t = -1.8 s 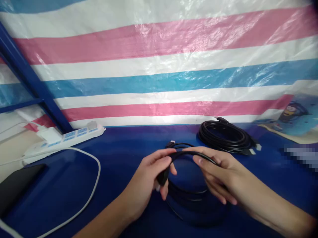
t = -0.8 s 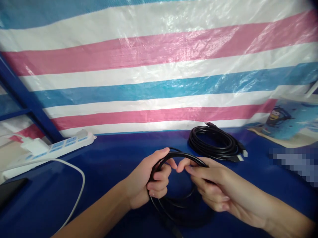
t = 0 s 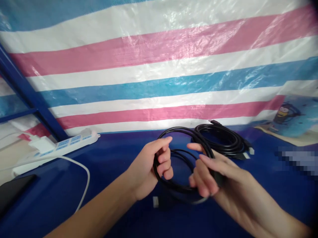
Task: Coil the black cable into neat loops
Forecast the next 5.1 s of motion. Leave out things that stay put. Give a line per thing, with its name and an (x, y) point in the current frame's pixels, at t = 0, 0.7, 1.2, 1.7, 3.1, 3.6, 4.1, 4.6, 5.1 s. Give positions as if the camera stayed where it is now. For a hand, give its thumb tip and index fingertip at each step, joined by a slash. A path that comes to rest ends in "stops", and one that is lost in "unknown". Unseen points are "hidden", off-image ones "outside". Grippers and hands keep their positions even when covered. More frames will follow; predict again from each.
black HDMI cable: (184, 163) (171, 152) (187, 192) (191, 182) (186, 173) (187, 173) (187, 174) (198, 180) (191, 169)
left hand: (170, 136)/(164, 152) (150, 128)/(147, 146) (183, 164)/(177, 175) (172, 164)/(166, 160) (188, 160)/(180, 171) (196, 167)/(184, 167) (207, 196)/(204, 183) (224, 224)/(208, 218) (198, 186)/(197, 183)
right hand: (198, 156)/(186, 150) (205, 169)/(181, 152) (189, 171)/(188, 178) (207, 160)/(208, 172) (191, 157)/(211, 184) (189, 161)/(207, 179) (192, 166)/(193, 173) (206, 186)/(184, 189) (202, 160)/(217, 160)

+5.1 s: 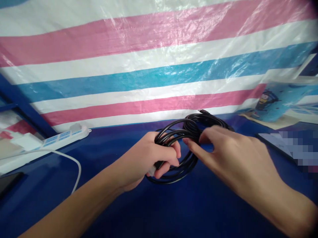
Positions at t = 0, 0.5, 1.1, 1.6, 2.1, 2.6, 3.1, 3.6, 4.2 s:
black HDMI cable: (176, 151) (177, 150) (177, 158) (175, 163) (182, 154) (174, 155) (179, 152) (176, 148) (173, 151)
left hand: (180, 163)/(178, 161) (172, 149)/(172, 148) (172, 144)/(167, 140) (172, 145)/(170, 143) (171, 135)/(170, 137) (163, 134)/(150, 140) (167, 139)/(170, 137) (158, 122)/(164, 128) (162, 132)/(162, 130)
right hand: (187, 143)/(201, 143) (186, 137)/(182, 137) (184, 144)/(181, 147) (188, 133)/(183, 159) (193, 132)/(184, 121) (181, 139)/(174, 139) (186, 144)/(180, 143) (198, 125)/(187, 142) (182, 140)/(180, 141)

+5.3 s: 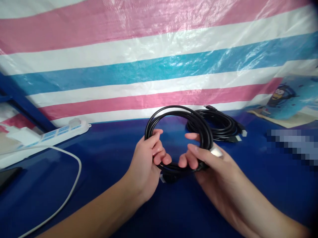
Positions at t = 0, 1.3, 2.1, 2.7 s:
black HDMI cable: (179, 140) (183, 149) (186, 185) (185, 177)
left hand: (160, 131)/(160, 130) (171, 134)/(172, 130) (205, 168)/(190, 133) (172, 129)/(167, 149)
right hand: (188, 145)/(184, 134) (190, 138)/(187, 148) (182, 161)/(192, 173) (182, 155)/(175, 138)

